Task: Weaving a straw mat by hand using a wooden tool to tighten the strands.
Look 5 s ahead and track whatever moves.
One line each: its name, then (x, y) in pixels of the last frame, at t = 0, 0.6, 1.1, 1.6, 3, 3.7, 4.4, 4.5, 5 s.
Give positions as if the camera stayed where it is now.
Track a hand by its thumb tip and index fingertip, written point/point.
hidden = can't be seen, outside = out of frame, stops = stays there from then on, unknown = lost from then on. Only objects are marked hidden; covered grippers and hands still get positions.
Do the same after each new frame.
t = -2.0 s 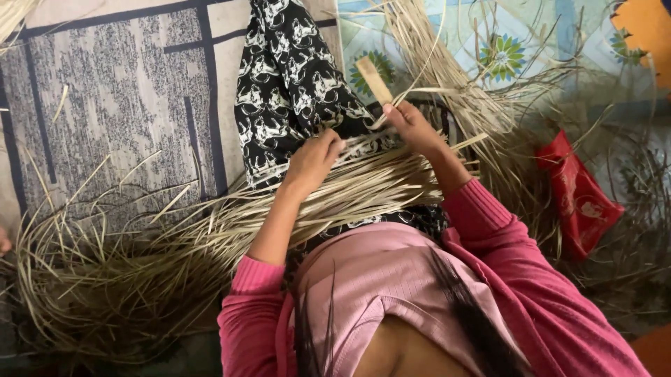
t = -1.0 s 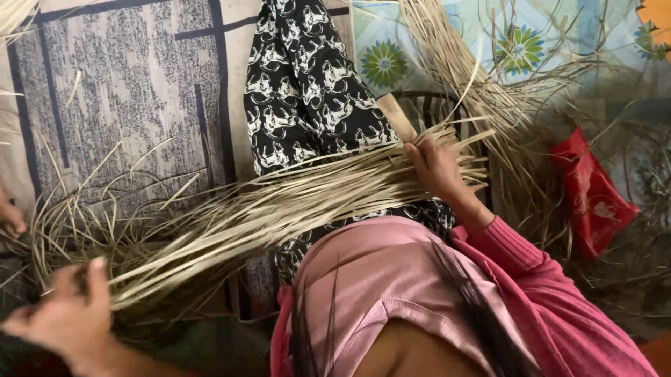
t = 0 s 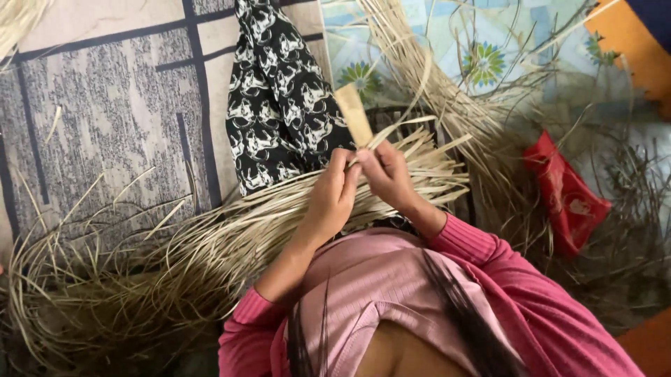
flat wooden tool: (355, 118) (381, 108) (386, 93) (406, 84) (477, 48) (351, 124) (345, 125) (330, 130) (348, 129)
pair of straw strands: (375, 141) (379, 146) (391, 115) (390, 135) (370, 90) (357, 146) (335, 165) (343, 166) (347, 163)
left hand: (357, 166)/(359, 166) (367, 154)/(367, 156) (363, 140)/(365, 149) (363, 152)/(359, 157) (329, 133)/(329, 135) (339, 150)/(347, 145) (308, 178)/(301, 154) (334, 182)/(332, 166) (335, 169)/(336, 174)
right hand: (360, 151)/(360, 159) (403, 128)/(404, 156) (382, 137)/(392, 135) (428, 112)/(408, 87) (480, 64)/(473, 73) (366, 127)/(373, 149) (357, 154)/(359, 173) (346, 164)/(346, 185) (363, 142)/(373, 178)

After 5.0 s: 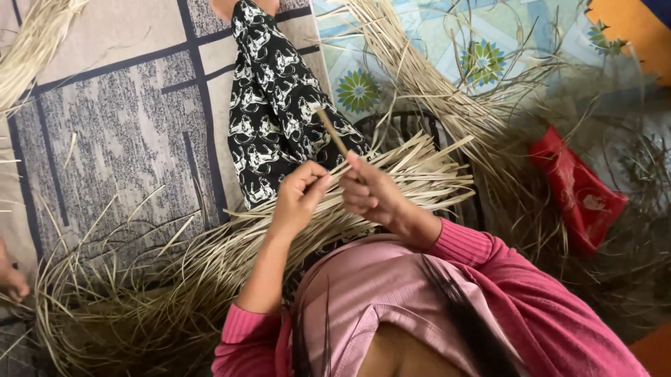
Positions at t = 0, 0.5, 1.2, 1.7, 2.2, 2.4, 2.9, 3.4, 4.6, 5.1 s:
flat wooden tool: (335, 137) (448, 60) (353, 109) (416, 74) (366, 142) (339, 123) (337, 156) (335, 130) (345, 134) (333, 138)
pair of straw strands: (339, 170) (356, 131) (367, 130) (362, 138) (358, 124) (361, 165) (373, 168) (364, 147) (366, 147) (359, 164)
left hand: (329, 177)/(329, 181) (263, 180)/(265, 184) (362, 151)/(359, 157) (286, 172)/(289, 176) (319, 147)/(324, 156) (339, 160)/(339, 171) (352, 169)/(347, 177) (344, 174)/(345, 184) (349, 168)/(346, 182) (350, 177)/(358, 179)
right hand: (351, 148)/(363, 183) (459, 70)/(457, 54) (365, 135)/(363, 160) (443, 81)/(440, 111) (364, 157)/(382, 164) (332, 181)/(335, 150) (339, 182)/(347, 172) (343, 175)/(342, 173) (355, 153)/(355, 177) (355, 162)/(356, 190)

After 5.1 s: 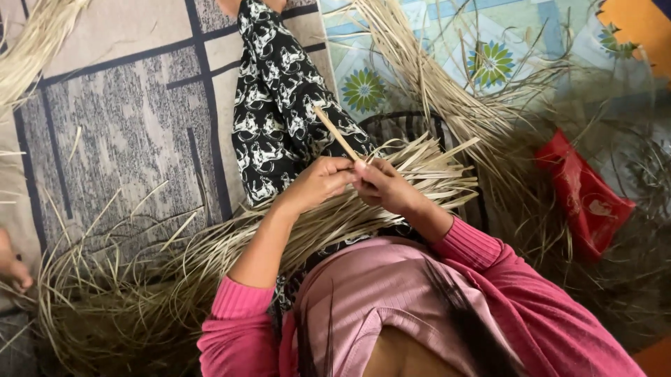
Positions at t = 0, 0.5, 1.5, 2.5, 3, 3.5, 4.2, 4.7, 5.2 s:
flat wooden tool: (338, 136) (455, 59) (353, 119) (463, 65) (334, 142) (405, 82) (337, 134) (365, 119) (422, 67)
pair of straw strands: (363, 162) (387, 134) (385, 143) (335, 98) (264, 191) (337, 164) (355, 169) (346, 170) (375, 108)
left hand: (353, 175)/(361, 178) (313, 169)/(317, 182) (349, 170)/(355, 182) (281, 165)/(291, 171) (333, 168)/(334, 161) (251, 206)/(254, 194) (340, 180)/(347, 187) (309, 192)/(315, 197) (324, 161)/(333, 166)
right hand: (359, 161)/(359, 189) (475, 72)/(470, 80) (356, 161)/(355, 166) (475, 78)/(470, 85) (348, 147)/(355, 172) (419, 84)/(422, 117) (347, 173)/(338, 176) (386, 117)/(394, 147) (449, 72)/(434, 79)

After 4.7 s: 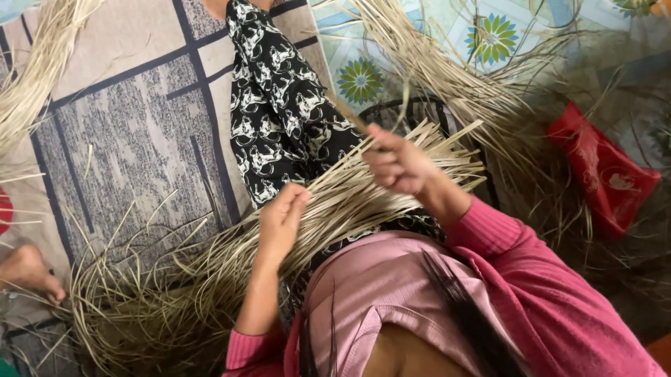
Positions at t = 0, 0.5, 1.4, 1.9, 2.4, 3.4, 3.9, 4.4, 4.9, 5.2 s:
flat wooden tool: (350, 115) (406, 55) (331, 129) (335, 121) (339, 120) (329, 128) (335, 118) (332, 127) (380, 82) outside
pair of straw strands: (338, 168) (362, 102) (365, 142) (363, 142) (368, 137) (362, 142) (364, 139) (362, 142) (374, 139) (396, 98)
left hand: (304, 192)/(311, 197) (315, 160)/(325, 164) (351, 159)/(350, 175) (352, 160)/(356, 166) (354, 167)/(360, 172) (352, 168)/(359, 168) (352, 167)/(353, 164) (354, 169)/(358, 172) (343, 166)/(344, 170) (296, 161)/(297, 164)
right hand: (371, 111)/(382, 141) (434, 57)/(420, 66) (359, 178)/(353, 173) (358, 164)/(353, 156) (360, 152)/(358, 155) (353, 161)/(352, 170) (350, 161)/(345, 164) (359, 157)/(359, 170) (410, 100)/(409, 130) (520, 12)/(509, 48)

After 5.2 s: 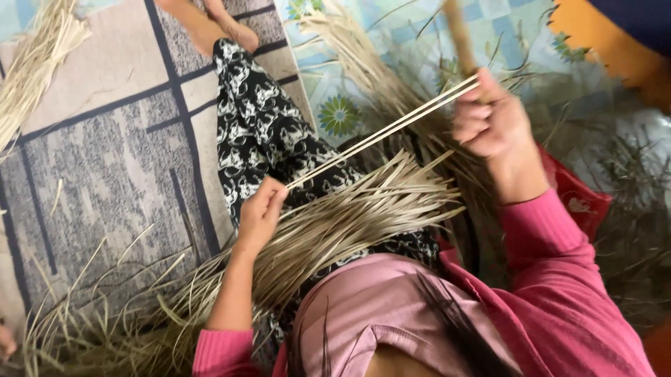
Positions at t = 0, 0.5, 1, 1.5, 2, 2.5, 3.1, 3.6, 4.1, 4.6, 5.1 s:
flat wooden tool: (461, 44) (378, 111) (334, 143) (345, 130) (415, 100) (340, 147) (335, 146) (344, 139) (348, 115) (318, 151) (307, 157)
pair of straw strands: (380, 135) (333, 119) (358, 144) (347, 169) (343, 139) (366, 155) (356, 169) (348, 177) (280, 201) (341, 171) (336, 176)
left hand: (287, 193)/(287, 195) (335, 137)/(333, 141) (344, 163)/(346, 163) (321, 183)/(325, 181) (305, 185)/(304, 175) (352, 172)/(349, 159) (352, 181)/(351, 173) (326, 197)/(329, 189) (219, 237)/(202, 224) (327, 196)/(335, 195) (330, 189)/(333, 197)
right hand: (482, 65)/(475, 94) (390, 109)/(378, 131) (353, 148)/(359, 173) (371, 142)/(377, 162) (440, 92)/(413, 139) (361, 166)/(357, 177) (362, 165)/(363, 187) (370, 149)/(382, 173) (365, 138)/(372, 163) (336, 179)/(339, 193) (338, 170)/(349, 198)

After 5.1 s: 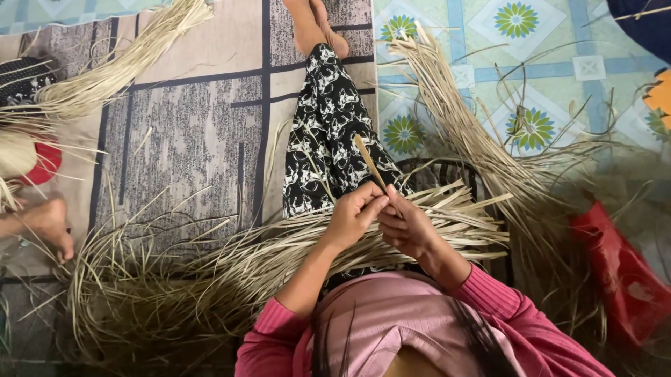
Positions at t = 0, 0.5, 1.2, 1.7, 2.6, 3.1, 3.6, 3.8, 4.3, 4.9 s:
flat wooden tool: (370, 164) (416, 145) (480, 135) (401, 151) (435, 141) (397, 163) (389, 163) (384, 166) (501, 123) (407, 143)
pair of straw strands: (392, 188) (399, 188) (386, 153) (419, 175) (385, 143) (416, 177) (402, 185) (400, 189) (424, 179) (431, 174)
left hand: (385, 199)/(385, 206) (368, 197)/(369, 202) (359, 172)/(362, 177) (405, 187)/(405, 192) (369, 158)/(371, 162) (398, 186)/(401, 178) (398, 188)/(401, 190) (393, 190)/(397, 193) (331, 195)/(329, 198) (400, 190)/(399, 193)
right hand: (396, 183)/(398, 212) (440, 163)/(442, 190) (499, 143)/(483, 167) (412, 178)/(413, 201) (445, 160)/(436, 179) (413, 179)/(405, 203) (407, 175)/(400, 202) (410, 178)/(411, 199) (519, 149)/(517, 165) (413, 178)/(407, 193)

